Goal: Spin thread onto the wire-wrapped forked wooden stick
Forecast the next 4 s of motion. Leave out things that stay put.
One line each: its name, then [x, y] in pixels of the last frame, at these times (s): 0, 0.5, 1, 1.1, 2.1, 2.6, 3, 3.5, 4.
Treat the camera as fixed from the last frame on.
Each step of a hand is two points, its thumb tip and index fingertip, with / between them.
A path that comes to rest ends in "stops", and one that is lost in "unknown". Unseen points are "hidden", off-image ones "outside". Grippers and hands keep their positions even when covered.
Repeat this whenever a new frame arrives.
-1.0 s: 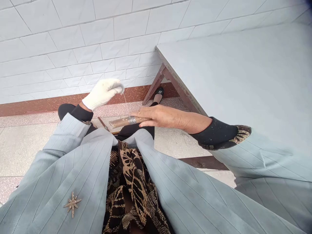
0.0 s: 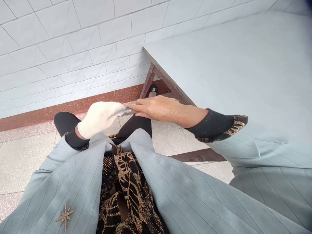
wire-wrapped forked wooden stick: [132, 110] [136, 99] [133, 99] [128, 106] [139, 91] [130, 112] [132, 102] [132, 105] [136, 99]
small coil of thin silver wire: [130, 125] [129, 122] [120, 106] [117, 99] [109, 82] [105, 73] [114, 98] [124, 128] hidden
left hand: [117, 111]/[121, 114] [126, 121]/[129, 126] [119, 121]/[121, 125] [108, 99]/[114, 101] [130, 139]/[128, 140] [100, 76]/[107, 76] [119, 107]/[120, 111] [115, 125]/[114, 131] unknown
right hand: [136, 112]/[127, 106] [135, 104]/[125, 91] [138, 102]/[131, 95] [134, 106]/[126, 101] [143, 96]/[138, 87] [132, 113]/[125, 108] [132, 106]/[123, 96] [134, 109]/[127, 101] [133, 105]/[123, 91]

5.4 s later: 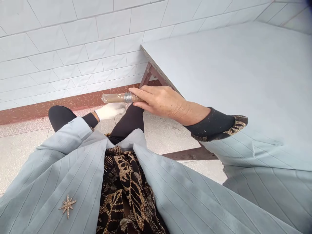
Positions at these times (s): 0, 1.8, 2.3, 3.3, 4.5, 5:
wire-wrapped forked wooden stick: [135, 98] [137, 98] [130, 111] [139, 95] [140, 90] [130, 110]
small coil of thin silver wire: hidden hidden [114, 81] [135, 123] [136, 132] [111, 89]
right hand: [135, 102]/[128, 90] [140, 101]/[135, 96] [132, 113]/[125, 108] [139, 98]/[139, 95] [139, 95]/[135, 88] [131, 113]/[124, 105]

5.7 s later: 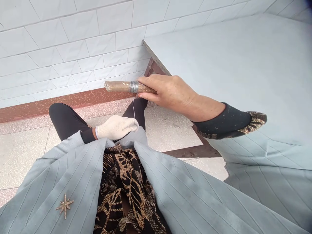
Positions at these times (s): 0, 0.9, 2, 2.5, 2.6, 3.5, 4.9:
wire-wrapped forked wooden stick: [141, 88] [146, 88] [135, 116] [141, 90] [140, 91] hidden [147, 83]
small coil of thin silver wire: [134, 125] [126, 113] [108, 91] [132, 124] [132, 123] [132, 124] [133, 128]
left hand: [134, 126]/[133, 129] [129, 117]/[128, 123] [114, 86]/[109, 96] [134, 125]/[132, 131] [133, 124]/[131, 131] [133, 124]/[133, 131] [133, 128]/[133, 132]
right hand: [139, 94]/[133, 85] [141, 93]/[134, 83] [133, 113]/[126, 106] [140, 95]/[134, 89] [141, 97]/[137, 90] unknown

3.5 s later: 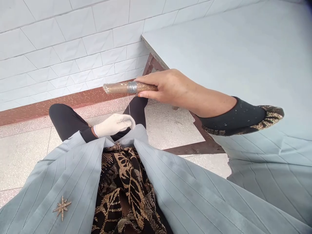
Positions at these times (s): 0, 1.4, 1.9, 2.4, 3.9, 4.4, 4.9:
wire-wrapped forked wooden stick: hidden [144, 79] [139, 101] [135, 100] hidden [139, 93] [138, 94]
small coil of thin silver wire: [130, 123] [132, 126] [126, 113] [114, 113] [131, 124] [131, 123] [113, 98]
left hand: [131, 123]/[132, 129] [131, 126]/[132, 130] [124, 114]/[123, 117] [119, 105]/[121, 111] [131, 125]/[132, 127] [129, 124]/[126, 126] [115, 98]/[117, 104]

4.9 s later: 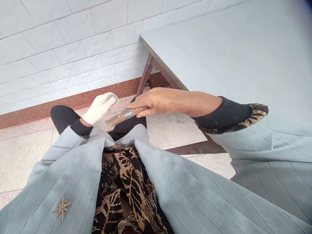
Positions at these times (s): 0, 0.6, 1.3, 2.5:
wire-wrapped forked wooden stick: [138, 94] [136, 95] [141, 98] [136, 100]
small coil of thin silver wire: [113, 99] [133, 126] [124, 116] [117, 110]
left hand: [114, 99]/[117, 105] [133, 126]/[132, 131] [123, 115]/[125, 121] [118, 108]/[120, 112]

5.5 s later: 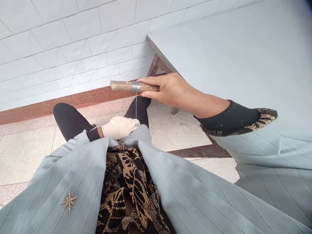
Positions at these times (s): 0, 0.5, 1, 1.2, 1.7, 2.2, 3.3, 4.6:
wire-wrapped forked wooden stick: [143, 87] [142, 109] [144, 85] [144, 85] [140, 98] [137, 111] [141, 119] [141, 117]
small coil of thin silver wire: [136, 124] [124, 107] [131, 123] [133, 126] [125, 110] [116, 91] [123, 107] [123, 108]
left hand: [136, 127]/[133, 128] [123, 107]/[121, 109] [131, 123]/[131, 126] [132, 129]/[130, 131] [120, 110]/[119, 111] [117, 92]/[118, 97] [122, 107]/[123, 109] [123, 109]/[123, 111]
right hand: [140, 93]/[133, 86] [142, 110]/[138, 110] [139, 95]/[129, 84] [140, 93]/[134, 83] [143, 101]/[138, 97] [138, 117]/[126, 114] [144, 123]/[132, 125] [134, 106]/[132, 103]

